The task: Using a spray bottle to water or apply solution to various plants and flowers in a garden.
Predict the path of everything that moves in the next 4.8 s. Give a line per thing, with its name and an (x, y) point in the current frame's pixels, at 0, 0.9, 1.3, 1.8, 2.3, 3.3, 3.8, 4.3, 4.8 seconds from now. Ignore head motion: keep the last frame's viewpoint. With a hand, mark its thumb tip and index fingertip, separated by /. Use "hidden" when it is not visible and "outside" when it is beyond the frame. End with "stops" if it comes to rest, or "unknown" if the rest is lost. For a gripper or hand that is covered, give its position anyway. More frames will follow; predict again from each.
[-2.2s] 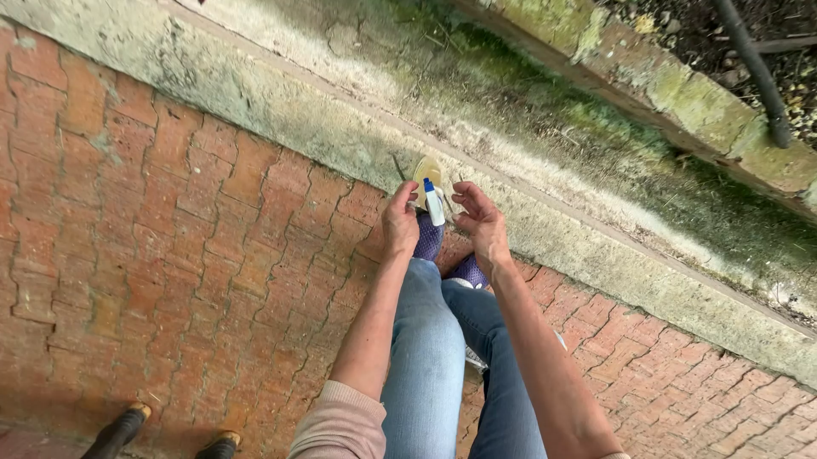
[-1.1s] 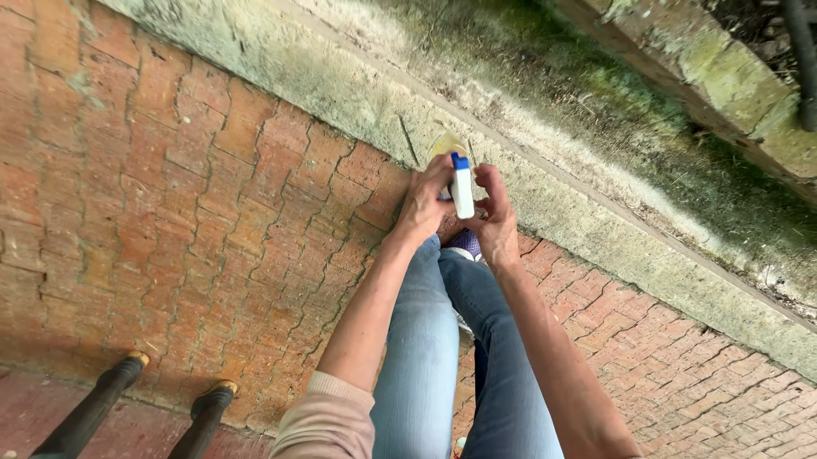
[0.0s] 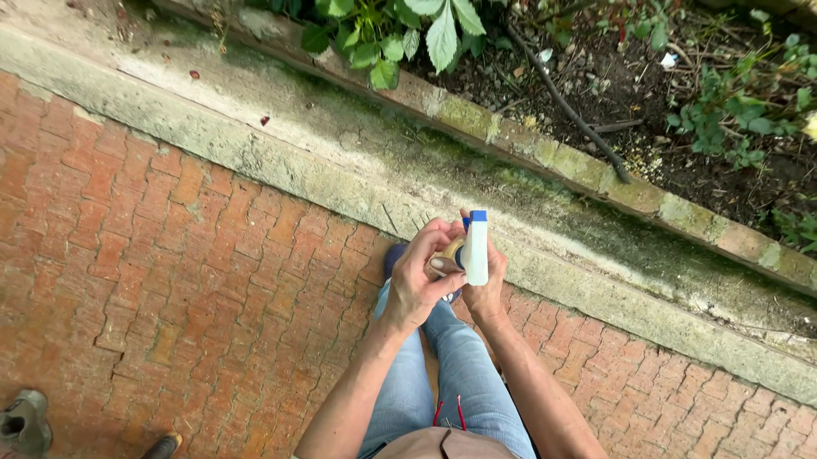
spray bottle with white and blue nozzle: (467, 251) (308, 159) (303, 120) (275, 97) (151, 45) (100, 8) outside outside outside
left hand: (466, 279)/(451, 245) (312, 227)/(313, 148) (312, 162)/(310, 120) (283, 150)/(275, 107) (172, 101)/(165, 65) (125, 53)/(131, 38) (86, 29)/(101, 17) (87, 33)/(101, 21) (102, 40)/(105, 17)
right hand: (449, 252)/(465, 214) (248, 169)/(298, 117) (245, 127)/(282, 92) (237, 104)/(252, 72) (97, 52)/(117, 41) (30, 5)/outside outside outside outside

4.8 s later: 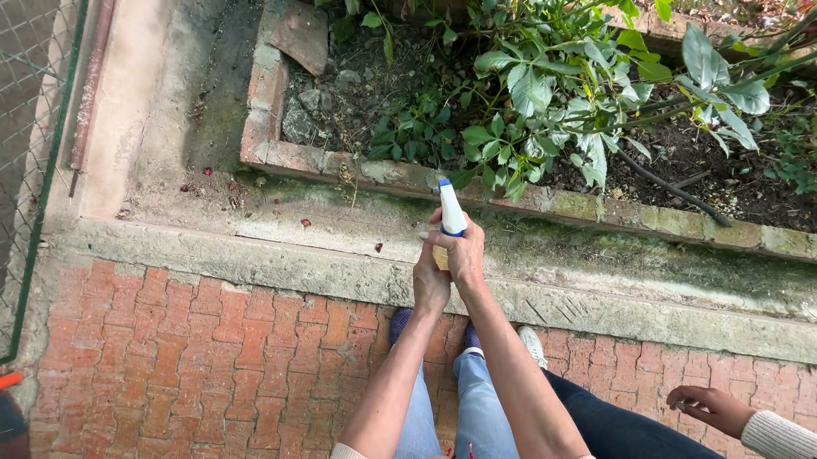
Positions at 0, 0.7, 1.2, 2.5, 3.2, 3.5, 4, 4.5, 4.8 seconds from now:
spray bottle with white and blue nozzle: (451, 224) (472, 188) (531, 214) (521, 201) (512, 180) (511, 181) (521, 213) (520, 186) (525, 146)
left hand: (450, 254)/(442, 235) (477, 246)/(460, 197) (520, 249)/(509, 216) (489, 227)/(504, 204) (486, 220)/(494, 186) (480, 206)/(497, 181) (493, 255)/(502, 216) (497, 232)/(502, 201) (504, 202)/(500, 163)
right hand: (422, 237)/(436, 223) (442, 201)/(454, 179) (503, 226)/(513, 208) (496, 195)/(514, 183) (485, 166)/(504, 153) (482, 171)/(497, 171) (494, 202)/(510, 200) (497, 176)/(512, 159) (504, 143)/(511, 140)

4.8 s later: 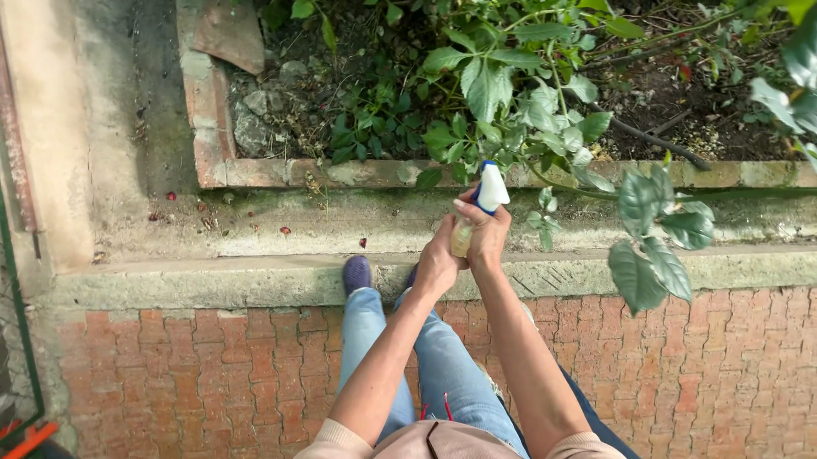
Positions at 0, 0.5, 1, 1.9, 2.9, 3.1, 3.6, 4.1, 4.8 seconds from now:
spray bottle with white and blue nozzle: (483, 203) (470, 217) (470, 224) (441, 123) outside outside outside outside outside
left hand: (467, 263)/(459, 219) (435, 268)/(434, 230) (430, 256)/(442, 217) (418, 127)/(426, 113) outside outside outside outside outside
right hand: (460, 206)/(467, 199) (437, 211)/(456, 195) (435, 218)/(459, 199) (409, 125)/(436, 88) outside outside outside outside outside

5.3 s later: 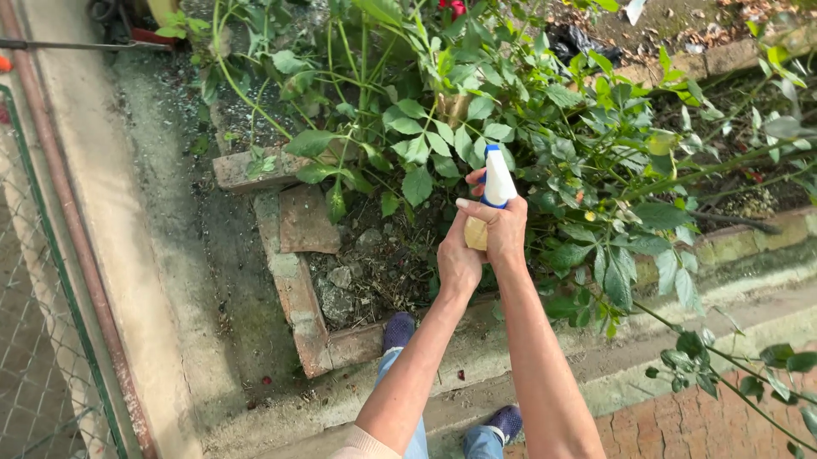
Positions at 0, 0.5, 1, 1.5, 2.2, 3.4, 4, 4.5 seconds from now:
spray bottle with white and blue nozzle: (493, 195) (558, 201) (571, 224) (572, 258) (542, 301) (622, 388) (654, 408) (666, 350)
left hand: (477, 234)/(471, 202) (524, 244)/(532, 201) (539, 257)/(547, 223) (539, 291)/(541, 258) (526, 328)/(521, 305) (601, 408)/(592, 384) (634, 439)/(624, 406) (652, 374)/(650, 341)
right hand: (458, 205)/(474, 183) (525, 206)/(542, 191) (539, 227)/(555, 219) (544, 257)/(560, 245) (519, 307)/(529, 296) (604, 389)/(617, 372) (640, 412)/(652, 392) (641, 349)/(651, 346)

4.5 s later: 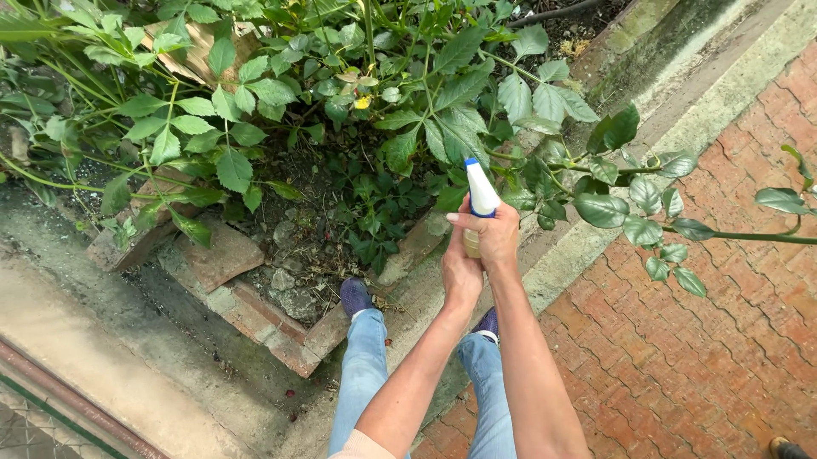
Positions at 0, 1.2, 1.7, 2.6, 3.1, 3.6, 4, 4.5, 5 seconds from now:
spray bottle with white and blue nozzle: (481, 204) (645, 361) (690, 408) outside outside outside outside outside (715, 30)
left hand: (478, 237)/(466, 203) (620, 375)/(608, 339) (674, 413)/(651, 386) outside outside outside outside outside (730, 46)/(696, 51)
right hand: (451, 220)/(466, 209) (625, 402)/(622, 359) (677, 458)/(678, 423) outside outside outside outside outside (736, 41)/(699, 34)

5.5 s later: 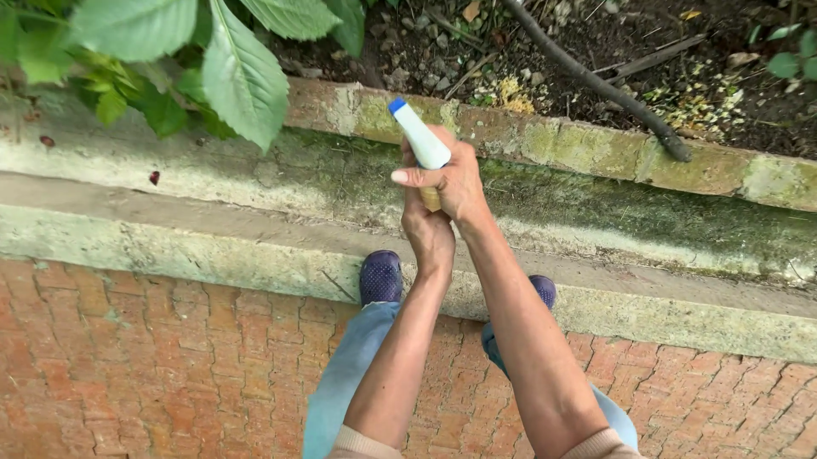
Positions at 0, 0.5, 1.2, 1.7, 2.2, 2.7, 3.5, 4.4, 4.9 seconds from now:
spray bottle with white and blue nozzle: (426, 150) (422, 125) (429, 109) (424, 152) (429, 173) (415, 170) (456, 189) (471, 196) (461, 193)
left hand: (431, 191)/(424, 168) (417, 158)/(428, 145) (429, 135)/(441, 127) (408, 165)/(409, 141) (408, 177)/(424, 157) (414, 170)/(409, 149) (445, 184)/(445, 164) (461, 184)/(466, 165) (449, 192)/(458, 178)
right hand: (393, 179)/(404, 152) (392, 154)/(401, 119) (397, 142)/(404, 108) (389, 179)/(396, 137) (393, 197)/(402, 150) (389, 200)/(391, 147) (423, 203)/(437, 175) (438, 203)/(463, 163) (437, 201)/(453, 177)

